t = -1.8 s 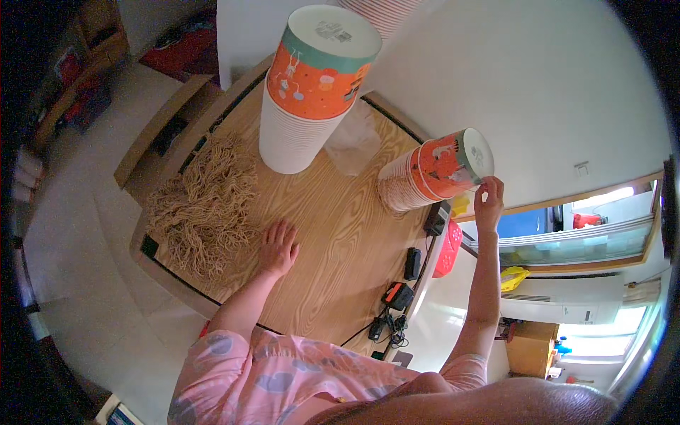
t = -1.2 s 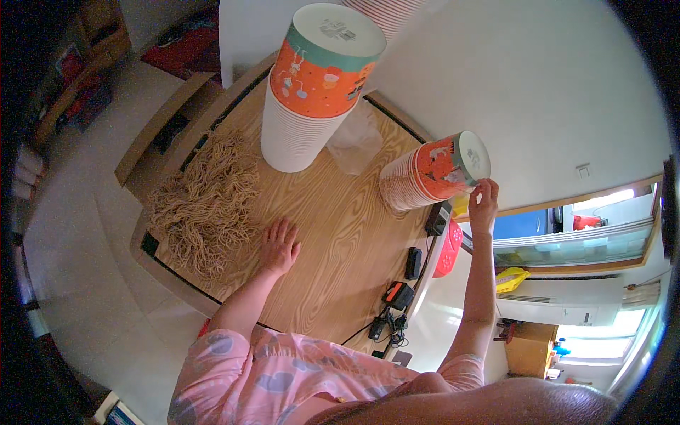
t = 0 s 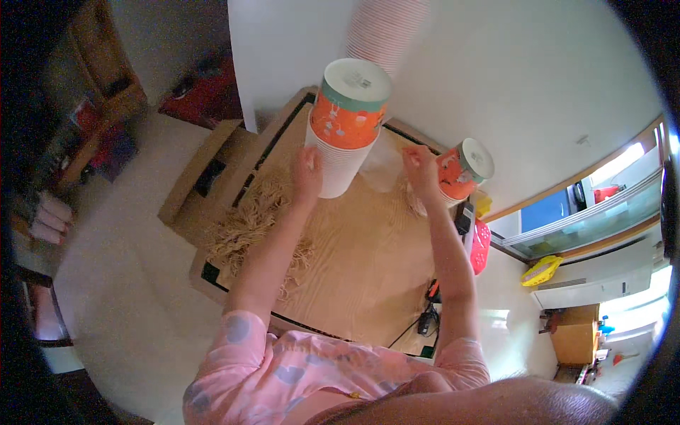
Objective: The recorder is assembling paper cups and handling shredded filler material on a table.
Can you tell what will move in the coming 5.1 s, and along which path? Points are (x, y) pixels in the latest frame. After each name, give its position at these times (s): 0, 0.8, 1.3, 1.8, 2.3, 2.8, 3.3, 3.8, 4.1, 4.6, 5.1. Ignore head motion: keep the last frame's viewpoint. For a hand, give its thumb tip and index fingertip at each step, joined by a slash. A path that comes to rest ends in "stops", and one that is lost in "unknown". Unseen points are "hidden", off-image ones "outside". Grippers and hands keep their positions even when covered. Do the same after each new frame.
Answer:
orange and green paper cup: (351, 104) (354, 96) (377, 198) (368, 269) (369, 280) stops
piece of tan twine: hidden hidden hidden hidden (280, 210) (351, 271) (353, 305) (361, 314) (367, 310) stops
left hand: (323, 158)/(317, 152) (310, 114)/(305, 117) (304, 161)/(302, 156) (274, 224)/(274, 219) (281, 211)/(278, 215) (347, 284)/(344, 282) (333, 311)/(330, 312) (374, 323)/(375, 303) (363, 313)/(364, 309) stops
right hand: (408, 155)/(410, 150) (384, 128)/(384, 135) (425, 202)/(420, 192) (396, 293)/(391, 292) (400, 300)/(395, 296) (368, 299)/(356, 294) (376, 303)/(369, 300) (365, 317)/(364, 311) (375, 315)/(374, 315) (373, 311)/(369, 314) (378, 321)/(379, 316)

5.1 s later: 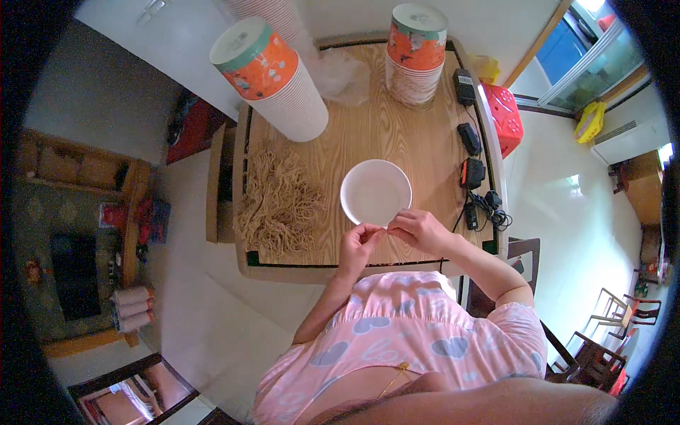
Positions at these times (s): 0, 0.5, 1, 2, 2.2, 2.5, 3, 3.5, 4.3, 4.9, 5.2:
orange and green paper cup: (376, 193) (374, 194) (375, 236) (377, 242) (377, 242) (377, 241) (375, 241) (375, 241) (379, 240) (387, 245) (388, 243)
piece of tan twine: (385, 228) (380, 225) (384, 215) (383, 214) (383, 213) (384, 212) (384, 211) (383, 209) (382, 204) (375, 203) (372, 198)
left hand: (381, 232)/(381, 231) (380, 226)/(379, 225) (383, 215)/(383, 217) (379, 211)/(381, 216) (379, 212)/(381, 213) (380, 212)/(381, 213) (379, 212)/(380, 213) (380, 214)/(381, 214) (379, 199)/(377, 199) stops
right hand: (394, 234)/(393, 227) (391, 177)/(389, 167) (404, 227)/(401, 206) (396, 216)/(390, 205) (397, 215)/(389, 205) (396, 217)/(390, 205) (390, 207)/(385, 209) (386, 207)/(385, 209) (392, 207)/(394, 202) (382, 207)/(385, 198) (377, 195)/(378, 191)

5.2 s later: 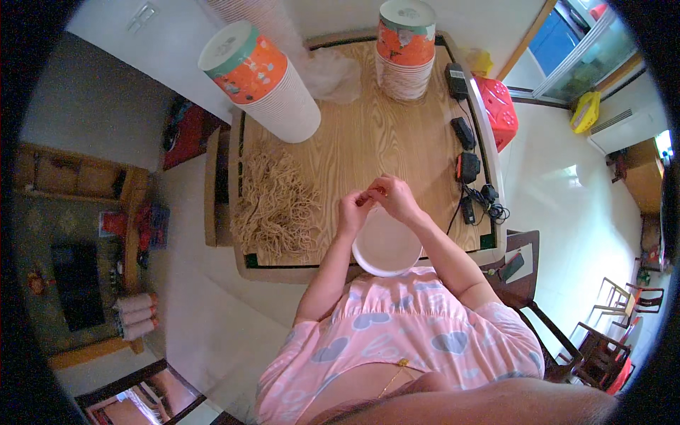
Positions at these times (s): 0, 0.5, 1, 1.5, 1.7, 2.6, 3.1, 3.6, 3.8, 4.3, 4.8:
right hand: (373, 193)/(374, 188) (374, 210)/(377, 201) (373, 208)/(375, 203) (375, 201)/(378, 199) (376, 202)/(377, 200) (372, 206)/(372, 202) (377, 201)/(377, 199) stops

